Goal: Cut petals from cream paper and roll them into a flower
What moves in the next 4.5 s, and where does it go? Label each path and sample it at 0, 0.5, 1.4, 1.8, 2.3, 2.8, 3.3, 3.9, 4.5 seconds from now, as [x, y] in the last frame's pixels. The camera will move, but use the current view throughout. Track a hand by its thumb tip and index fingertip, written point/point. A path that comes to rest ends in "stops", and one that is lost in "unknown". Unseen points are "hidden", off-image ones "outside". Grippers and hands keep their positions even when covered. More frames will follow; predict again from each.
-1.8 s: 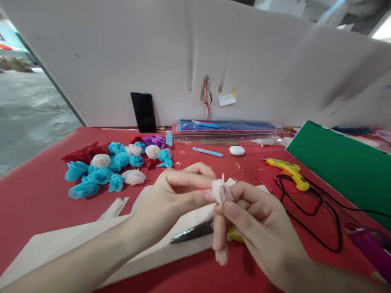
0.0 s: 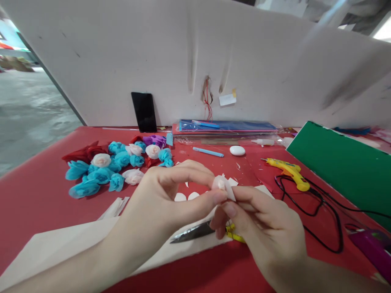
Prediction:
rolled cream paper flower bud: [223, 188] [228, 191] [229, 198] [229, 196] [224, 201] [219, 202] [228, 198] [226, 195] [222, 195]
left hand: [224, 195]/[226, 200] [217, 193]/[232, 193] [224, 202]/[231, 208] [218, 184]/[227, 191] [217, 182]/[231, 182] [215, 188]/[231, 184] [225, 201]/[224, 200] [225, 205]/[226, 206] [220, 199]/[223, 205]
right hand: [225, 205]/[216, 206] [232, 201]/[226, 215] [230, 211]/[228, 227] [230, 206]/[227, 224] [224, 210]/[225, 223] [221, 213]/[223, 227] [231, 209]/[230, 223] [228, 208]/[230, 228] [217, 212]/[220, 222]

